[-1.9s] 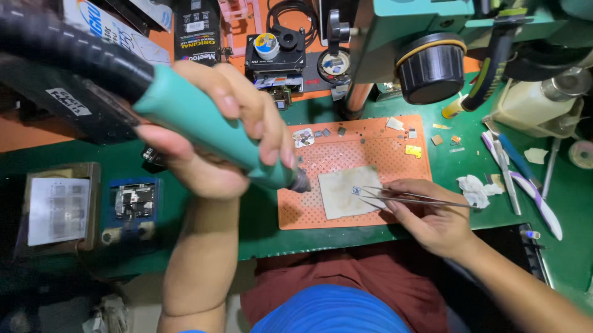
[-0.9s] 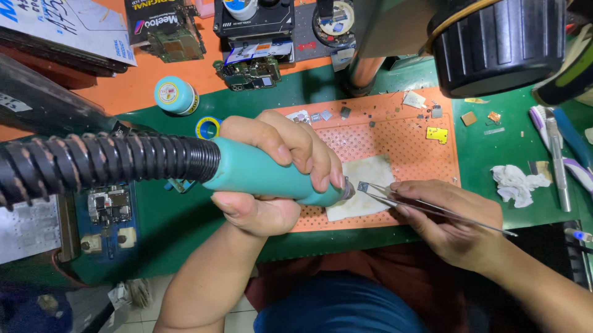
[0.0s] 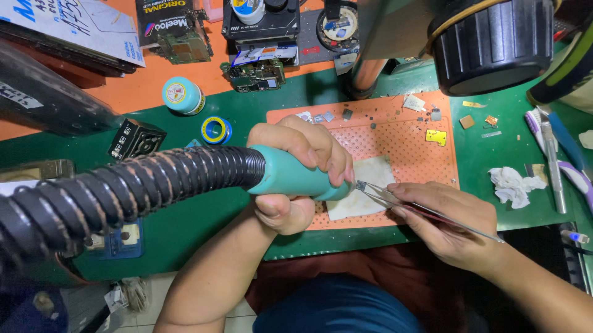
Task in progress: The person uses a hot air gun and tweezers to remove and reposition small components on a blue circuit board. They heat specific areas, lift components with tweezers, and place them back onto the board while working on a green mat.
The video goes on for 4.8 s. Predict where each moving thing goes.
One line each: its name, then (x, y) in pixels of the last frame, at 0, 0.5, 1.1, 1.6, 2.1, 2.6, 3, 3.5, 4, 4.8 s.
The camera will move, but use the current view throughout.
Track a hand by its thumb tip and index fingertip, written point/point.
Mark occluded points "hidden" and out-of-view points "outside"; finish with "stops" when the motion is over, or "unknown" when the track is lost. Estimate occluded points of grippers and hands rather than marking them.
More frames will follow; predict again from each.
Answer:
teal hot air gun: (296, 176) (302, 177) (311, 182) (308, 180) (307, 180) (315, 187) (327, 198) (324, 198) (320, 194) (316, 186)
left hand: (269, 206)/(309, 159) (278, 211)/(312, 159) (286, 213)/(325, 168) (284, 214)/(323, 167) (289, 212)/(320, 165) (294, 219)/(331, 173) (313, 238)/(344, 182) (303, 231)/(339, 183) (304, 224)/(338, 182) (297, 218)/(332, 173)

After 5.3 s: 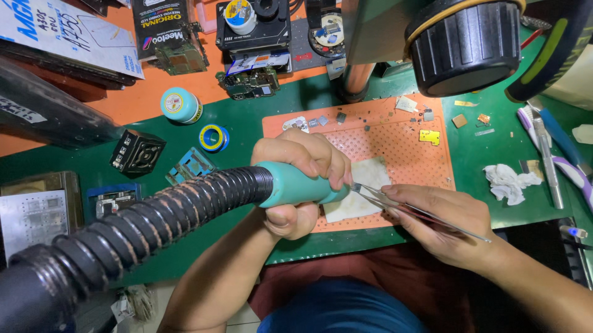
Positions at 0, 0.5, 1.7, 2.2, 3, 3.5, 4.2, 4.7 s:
teal hot air gun: (296, 185) (298, 185) (312, 192) (302, 186) (312, 197) (313, 196) (310, 193) (305, 186)
left hand: (280, 217)/(311, 170) (277, 217)/(313, 173) (293, 224)/(328, 177) (286, 217)/(319, 174) (301, 225)/(331, 186) (294, 229)/(329, 183) (293, 223)/(325, 178) (286, 218)/(317, 172)

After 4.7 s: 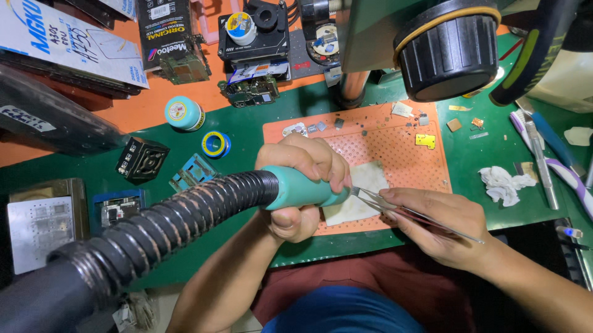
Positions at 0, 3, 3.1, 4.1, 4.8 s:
metal tweezers: (419, 216) (429, 223) (429, 220) (423, 220) (388, 191)
small square chip: (355, 191) (355, 191) (355, 191) (357, 192) (331, 174)
white square cloth pad: (356, 194) (356, 194) (356, 194) (356, 194) (312, 218)
right hand: (391, 220)/(391, 200) (405, 228)/(400, 208) (404, 227)/(399, 206) (396, 225)/(394, 206) (363, 196)/(361, 182)

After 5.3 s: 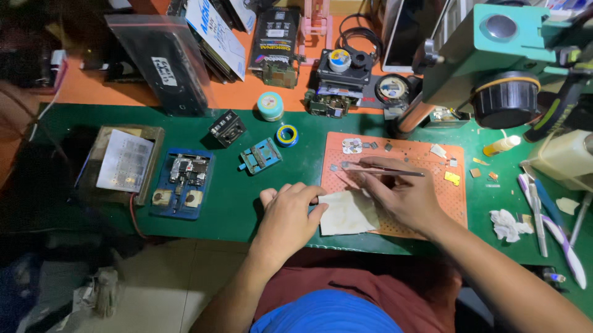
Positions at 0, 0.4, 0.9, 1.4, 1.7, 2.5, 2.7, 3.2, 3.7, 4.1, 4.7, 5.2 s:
metal tweezers: (383, 170) (528, 210) (507, 239) (499, 241) (481, 229) (487, 233) (493, 235) (499, 231) (498, 235) (496, 239) stops
white square cloth pad: (348, 212) (361, 215) (389, 209) (398, 207) (397, 207) (397, 207) (397, 207) (397, 207) hidden hidden hidden hidden
blue holder with circuit board: (183, 183) (183, 183) (183, 183) (183, 183) (183, 183) (190, 180) (188, 191) (365, 199) (401, 200) (404, 195) stops
left hand: (326, 206)/(325, 199) (342, 203)/(343, 201) (384, 225)/(391, 214) (387, 228)/(391, 210) (252, 190)/(235, 176) (212, 193)/(161, 176) (210, 206)/(163, 190) (350, 234)/(341, 185) (390, 235)/(395, 177) (399, 224)/(397, 176) (398, 223)/(396, 173) (394, 223)/(395, 173)
right hand: (365, 175)/(363, 164) (483, 196)/(490, 185) (472, 227)/(477, 216) (467, 226)/(475, 219) (465, 222)/(467, 211) (465, 223)/(471, 213) (465, 226)/(472, 214) (470, 222)/(477, 210) (468, 222)/(476, 212) (467, 228)/(476, 218) stops

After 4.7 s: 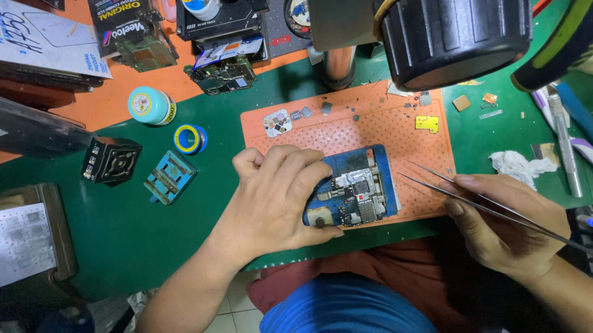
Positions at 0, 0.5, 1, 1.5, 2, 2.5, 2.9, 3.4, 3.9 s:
left hand: (350, 231)/(327, 166) (347, 228)/(326, 167) (346, 229)/(326, 172) (347, 229)/(325, 175) (347, 228)/(325, 174) (347, 229)/(323, 167) (344, 226)/(324, 174) (344, 225)/(323, 172) (352, 253)/(345, 175)

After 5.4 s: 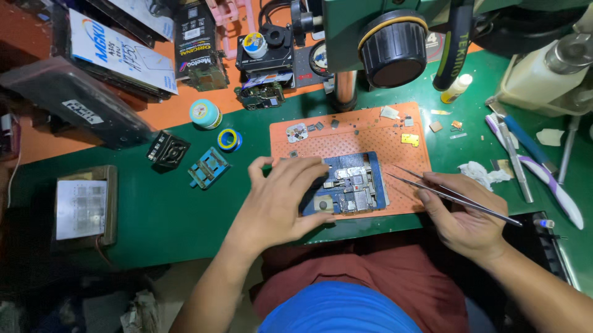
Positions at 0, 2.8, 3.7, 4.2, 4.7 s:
metal tweezers: (452, 195) hidden hidden (449, 181) (446, 191)

